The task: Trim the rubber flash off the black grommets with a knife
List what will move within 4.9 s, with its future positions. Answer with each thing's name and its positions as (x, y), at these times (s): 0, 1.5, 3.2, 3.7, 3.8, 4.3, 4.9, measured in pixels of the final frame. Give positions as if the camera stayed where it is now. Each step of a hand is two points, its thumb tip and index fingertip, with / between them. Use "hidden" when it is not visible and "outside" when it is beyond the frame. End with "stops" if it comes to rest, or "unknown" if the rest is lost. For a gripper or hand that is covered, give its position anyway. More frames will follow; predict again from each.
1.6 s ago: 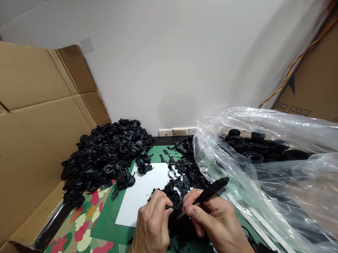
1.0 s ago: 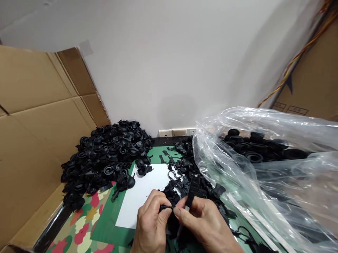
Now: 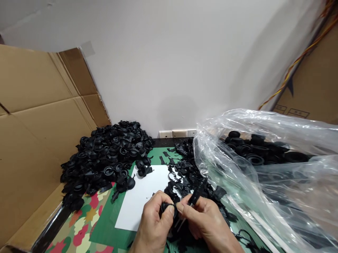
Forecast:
black-handled trimming knife: (193, 199) (214, 211) hidden hidden hidden (197, 176) (180, 172)
black rubber grommet: hidden hidden hidden hidden hidden (162, 174) (168, 185)
cluster of black grommets joined by flash: (180, 231) (180, 231) (180, 231) (190, 216) (176, 201) (164, 200) (173, 206)
left hand: (172, 204)/(172, 212) (172, 211)/(179, 216) (224, 158)/(224, 161) (187, 205)/(190, 205) (169, 181)/(166, 179) (165, 178)/(162, 167) (167, 188)/(170, 188)
right hand: (176, 199)/(182, 212) (187, 201)/(185, 207) unknown

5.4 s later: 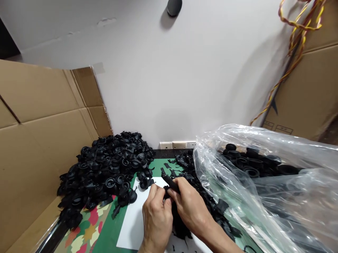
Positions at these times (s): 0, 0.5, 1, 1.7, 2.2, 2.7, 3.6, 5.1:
black-handled trimming knife: (172, 184) (170, 179) (188, 161) (192, 188) (184, 188) (180, 195) (192, 187) (188, 197)
black rubber grommet: (167, 194) (169, 193) (176, 215) (168, 198) (166, 192) (169, 199) (159, 200) (162, 203)
cluster of black grommets joined by flash: (180, 221) (180, 221) (186, 223) (180, 223) (181, 216) stops
left hand: (163, 197)/(171, 201) (164, 200)/(173, 204) (172, 213)/(177, 218) (173, 202)/(172, 201) (168, 190)/(161, 182) (173, 194)/(169, 193) (159, 196)/(158, 190) (164, 205)/(163, 193)
right hand: (174, 189)/(172, 191) (177, 189)/(174, 191) (183, 169)/(182, 172) (182, 188)/(181, 194) (176, 196)/(171, 189) (177, 198)/(177, 206) (183, 186)/(179, 187) (171, 203)/(169, 206)

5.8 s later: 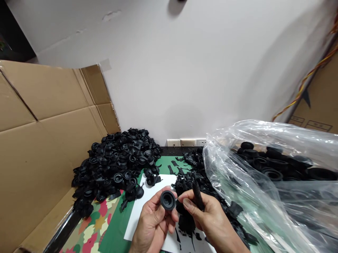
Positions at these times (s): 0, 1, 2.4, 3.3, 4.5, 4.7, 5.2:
black-handled trimming knife: (198, 195) (198, 195) (194, 197) (193, 196) (188, 201) (188, 200) (182, 210)
black rubber grommet: (168, 200) (169, 202) (177, 206) (175, 208) (173, 211) stops
left hand: (168, 202)/(169, 188) (170, 204)/(170, 188) (175, 202)/(175, 205) (173, 200)/(176, 213) (171, 203)/(172, 220) (177, 206)/(173, 220) (177, 204)/(176, 218)
right hand: (180, 196)/(178, 202) (180, 196)/(179, 202) (180, 198)/(181, 206) (176, 199)/(180, 209) (182, 213)/(186, 220) (183, 214)/(187, 220) (185, 215)/(186, 217)

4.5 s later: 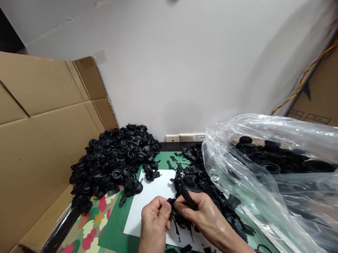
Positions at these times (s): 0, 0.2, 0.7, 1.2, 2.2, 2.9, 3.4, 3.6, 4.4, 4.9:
black-handled trimming knife: (187, 195) (186, 195) (181, 204) (193, 190) (179, 201) (186, 190) (186, 191) (184, 193) (196, 186) (197, 187)
black rubber grommet: (172, 206) (173, 206) (173, 208) (169, 198) (170, 206) (171, 198) (174, 201) (175, 201) (169, 195) (167, 196)
left hand: (169, 198)/(170, 214) (175, 201)/(172, 215) (176, 199)/(175, 213) (168, 191)/(167, 208) (178, 201)/(176, 212) (169, 192)/(170, 204) (173, 195)/(172, 208) (174, 195)/(174, 208) (168, 190)/(168, 202) (165, 191)/(164, 203)
right hand: (180, 208)/(184, 214) (182, 208)/(186, 214) (183, 210)/(184, 211) (183, 195)/(186, 203) (181, 207)/(182, 209) (178, 197)/(183, 207) (178, 202)/(181, 210) (182, 203)/(186, 209) (188, 190)/(191, 197) (189, 196)/(185, 191)

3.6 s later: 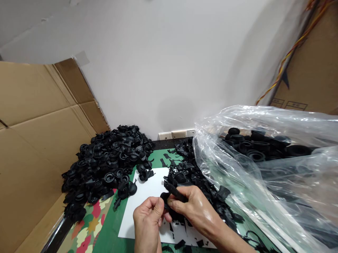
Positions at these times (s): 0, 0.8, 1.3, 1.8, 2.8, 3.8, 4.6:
black-handled trimming knife: (175, 192) (186, 183) (187, 185) (186, 186) (171, 200) (189, 181) (181, 192)
black rubber grommet: (165, 201) (160, 196) (158, 196) (160, 197) (164, 206) (162, 198) (166, 200)
left hand: (165, 195)/(166, 208) (159, 191)/(160, 203) (155, 192)/(156, 204) (158, 193)/(158, 205) (163, 198)/(166, 210) (158, 193)/(158, 209) (166, 206)/(163, 204)
right hand: (172, 203)/(176, 208) (178, 189)/(181, 195) (180, 194)/(175, 190) (172, 188)/(171, 192) (171, 202)/(174, 209) (176, 184)/(179, 192) (165, 196)/(174, 206)

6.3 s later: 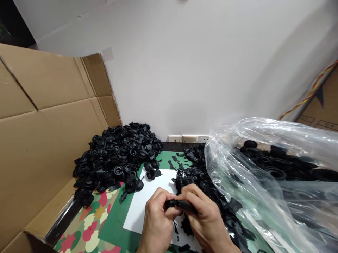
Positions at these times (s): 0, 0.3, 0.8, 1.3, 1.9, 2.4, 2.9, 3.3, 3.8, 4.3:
black-handled trimming knife: (185, 206) (203, 206) (226, 196) (192, 227) (175, 238) (212, 197) (181, 237) (170, 251) (237, 187) (196, 199)
black rubber grommet: (171, 205) (176, 201) (169, 202) (171, 208) (170, 212) (170, 213) (166, 216) (168, 219) (167, 210) (176, 210)
left hand: (178, 207)/(182, 206) (173, 205)/(179, 201) (175, 206)/(176, 198) (173, 209)/(179, 207) (171, 209)/(181, 210) (174, 216)/(175, 209) (173, 213)/(176, 214) (172, 212)/(177, 221) (171, 213)/(172, 204) (176, 213)/(179, 208)
right hand: (183, 201)/(175, 206) (195, 194)/(194, 202) (202, 186)/(206, 203) (189, 205)/(177, 207) (182, 210)/(175, 215) (195, 187)/(198, 201) (180, 212)/(169, 213) (174, 213)/(175, 226) (219, 178)/(210, 185) (181, 200)/(183, 210)

